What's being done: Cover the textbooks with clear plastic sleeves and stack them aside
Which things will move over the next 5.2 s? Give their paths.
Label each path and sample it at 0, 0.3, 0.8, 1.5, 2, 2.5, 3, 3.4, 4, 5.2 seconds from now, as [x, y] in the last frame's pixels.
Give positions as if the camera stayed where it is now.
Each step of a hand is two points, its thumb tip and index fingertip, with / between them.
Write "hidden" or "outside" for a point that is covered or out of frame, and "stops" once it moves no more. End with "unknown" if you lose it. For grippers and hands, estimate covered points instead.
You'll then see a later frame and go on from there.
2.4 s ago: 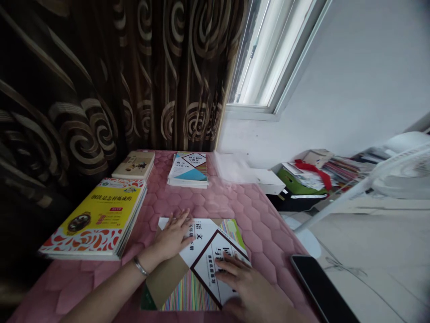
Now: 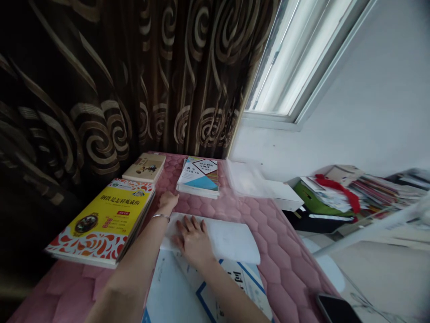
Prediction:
Chinese workbook with diamond-pattern cover: [210, 271] [211, 268] [209, 269] [210, 268] [210, 268] [211, 268] [209, 264] [208, 259] stops
clear plastic book sleeve: [212, 208] [213, 196] [209, 200] [209, 197] [211, 196] [211, 198] [209, 192] [208, 190] [210, 190] [212, 190]
left hand: [179, 193]/[175, 192] [177, 194]/[177, 196] [179, 207]/[177, 201] [181, 212]/[179, 200] [180, 207]/[181, 200] [178, 206]/[179, 201] [177, 204]/[177, 200] [176, 203]/[175, 199] [178, 201]/[175, 199] [180, 203]/[175, 199]
right hand: [175, 238]/[177, 223] [175, 237]/[178, 216] [175, 238]/[177, 221] [175, 239]/[174, 223] [176, 237]/[174, 221] [177, 236]/[176, 220] [194, 222]/[192, 218] [237, 211]/[246, 202] unknown

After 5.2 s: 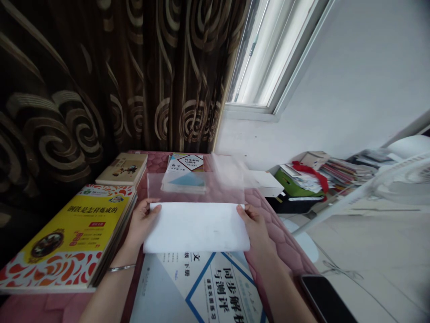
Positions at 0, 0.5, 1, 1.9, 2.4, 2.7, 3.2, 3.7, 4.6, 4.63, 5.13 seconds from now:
left hand: [162, 206]/[157, 202] [162, 206]/[158, 204] [160, 206]/[157, 205] [159, 205]/[159, 208] [159, 206]/[157, 213] [158, 206]/[157, 215] [158, 205]/[156, 214] [157, 206]/[155, 215] stops

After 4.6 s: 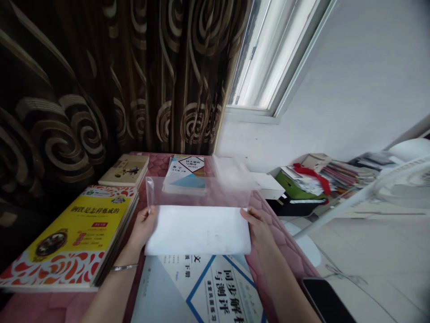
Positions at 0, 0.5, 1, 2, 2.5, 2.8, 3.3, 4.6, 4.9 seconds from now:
clear plastic book sleeve: [198, 191] [198, 192] [198, 192] [198, 193] [199, 192] [199, 193] [204, 192] [205, 196] [204, 198]
left hand: [157, 208]/[154, 217] [158, 208]/[154, 218] [157, 208]/[154, 217] [158, 209]/[156, 217] [158, 208]/[156, 216] [159, 210]/[158, 211] [159, 209]/[159, 213] [155, 208]/[151, 214] [157, 207]/[157, 207]
right hand: [239, 210]/[245, 215] [242, 211]/[247, 217] [244, 213]/[249, 218] [242, 213]/[243, 216] [243, 215]/[247, 218] [243, 214]/[247, 220] [244, 215]/[247, 217] stops

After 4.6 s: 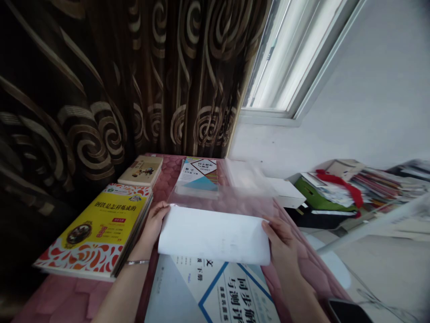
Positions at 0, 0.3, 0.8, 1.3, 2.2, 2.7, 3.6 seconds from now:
clear plastic book sleeve: [219, 199] [219, 200] [219, 196] [219, 194] [219, 193] [214, 190] [215, 189]
left hand: [170, 208]/[166, 213] [172, 207]/[171, 207] [172, 205]/[170, 197] [174, 205]/[170, 198] [173, 205]/[172, 197] [172, 205]/[172, 196] [173, 204]/[172, 199]

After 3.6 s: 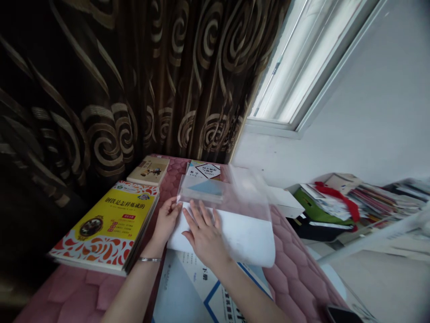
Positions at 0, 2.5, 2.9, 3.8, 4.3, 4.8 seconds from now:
Chinese workbook with diamond-pattern cover: [216, 267] [218, 262] [218, 261] [219, 258] stops

